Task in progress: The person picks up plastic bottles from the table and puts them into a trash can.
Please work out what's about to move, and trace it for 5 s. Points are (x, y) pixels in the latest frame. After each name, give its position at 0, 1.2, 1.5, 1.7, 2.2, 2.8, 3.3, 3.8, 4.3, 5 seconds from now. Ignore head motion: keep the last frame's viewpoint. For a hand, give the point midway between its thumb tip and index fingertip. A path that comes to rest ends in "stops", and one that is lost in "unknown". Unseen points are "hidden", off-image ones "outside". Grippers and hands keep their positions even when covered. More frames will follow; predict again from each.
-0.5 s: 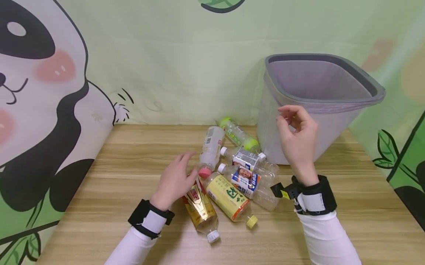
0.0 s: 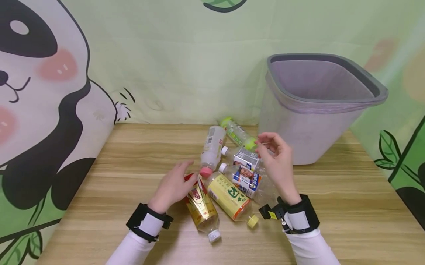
red and gold labeled bottle: (201, 205) (192, 196) (185, 182) (186, 181) (183, 179) (183, 174) (179, 169) (194, 161) (210, 159) (223, 159)
left hand: (195, 165) (188, 163) (183, 152) (182, 151) (186, 163) (186, 167) (181, 164) (193, 155) (207, 153) (214, 153)
right hand: (252, 141) (240, 153) (238, 155) (238, 155) (236, 156) (235, 156) (234, 157) (234, 158) (227, 153) (227, 150)

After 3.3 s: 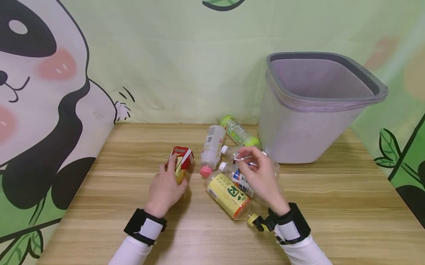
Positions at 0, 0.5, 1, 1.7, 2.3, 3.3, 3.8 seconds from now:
red and gold labeled bottle: (179, 168) (194, 160) (209, 158) (223, 158) (230, 157) (242, 135) (265, 88)
left hand: (181, 164) (193, 155) (206, 153) (214, 153) (213, 157) (204, 162) (205, 163)
right hand: (234, 156) (234, 157) (226, 153) (226, 149) (225, 154) (237, 135) (260, 90)

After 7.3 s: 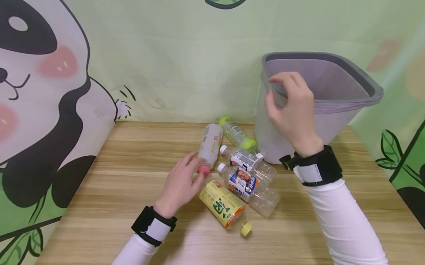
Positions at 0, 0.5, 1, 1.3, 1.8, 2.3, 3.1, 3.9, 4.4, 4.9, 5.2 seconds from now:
yellow labeled bottle with yellow cap: (222, 204) (219, 210) (217, 213) (216, 215) (214, 218) (215, 217) (214, 210) (214, 172) (220, 168) (222, 167) (225, 161)
left hand: (203, 164) (217, 184) (213, 199) (211, 202) (205, 204) (205, 203) (208, 198) (199, 156) (204, 151) (203, 147) (199, 146)
right hand: (263, 90) (251, 137) (244, 153) (241, 156) (238, 159) (238, 160) (238, 160) (231, 161) (215, 167) (219, 167) (223, 160)

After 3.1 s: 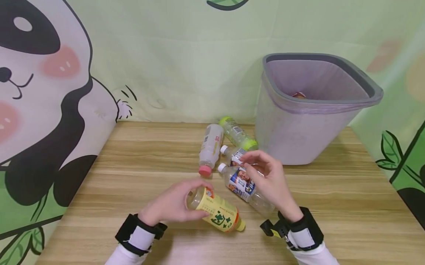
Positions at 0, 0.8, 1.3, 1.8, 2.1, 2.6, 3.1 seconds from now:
yellow labeled bottle with yellow cap: (215, 210) (215, 172) (221, 167) (223, 167) (226, 160) (238, 129) (271, 63)
left hand: (209, 197) (200, 155) (205, 151) (204, 147) (200, 145) (200, 145) (202, 147)
right hand: (239, 160) (231, 161) (216, 166) (220, 166) (223, 160) (235, 132) (267, 72)

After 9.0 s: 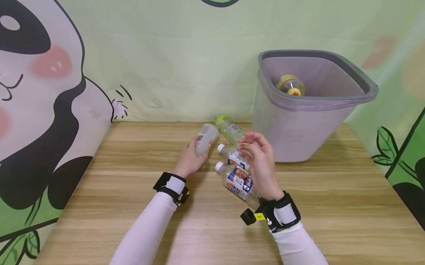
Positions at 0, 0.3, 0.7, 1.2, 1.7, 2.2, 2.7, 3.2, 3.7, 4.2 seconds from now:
white bottle with pink cap: (204, 142) (201, 143) (199, 142) (202, 141) (212, 144) (217, 145) (225, 150) (229, 149) (236, 136) (248, 95)
left hand: (201, 143) (198, 143) (195, 144) (198, 143) (206, 143) (211, 144) (213, 149) (209, 151) (207, 156) (207, 157)
right hand: (240, 139) (240, 140) (240, 140) (239, 139) (229, 139) (227, 136) (224, 140) (227, 141) (232, 130) (244, 97)

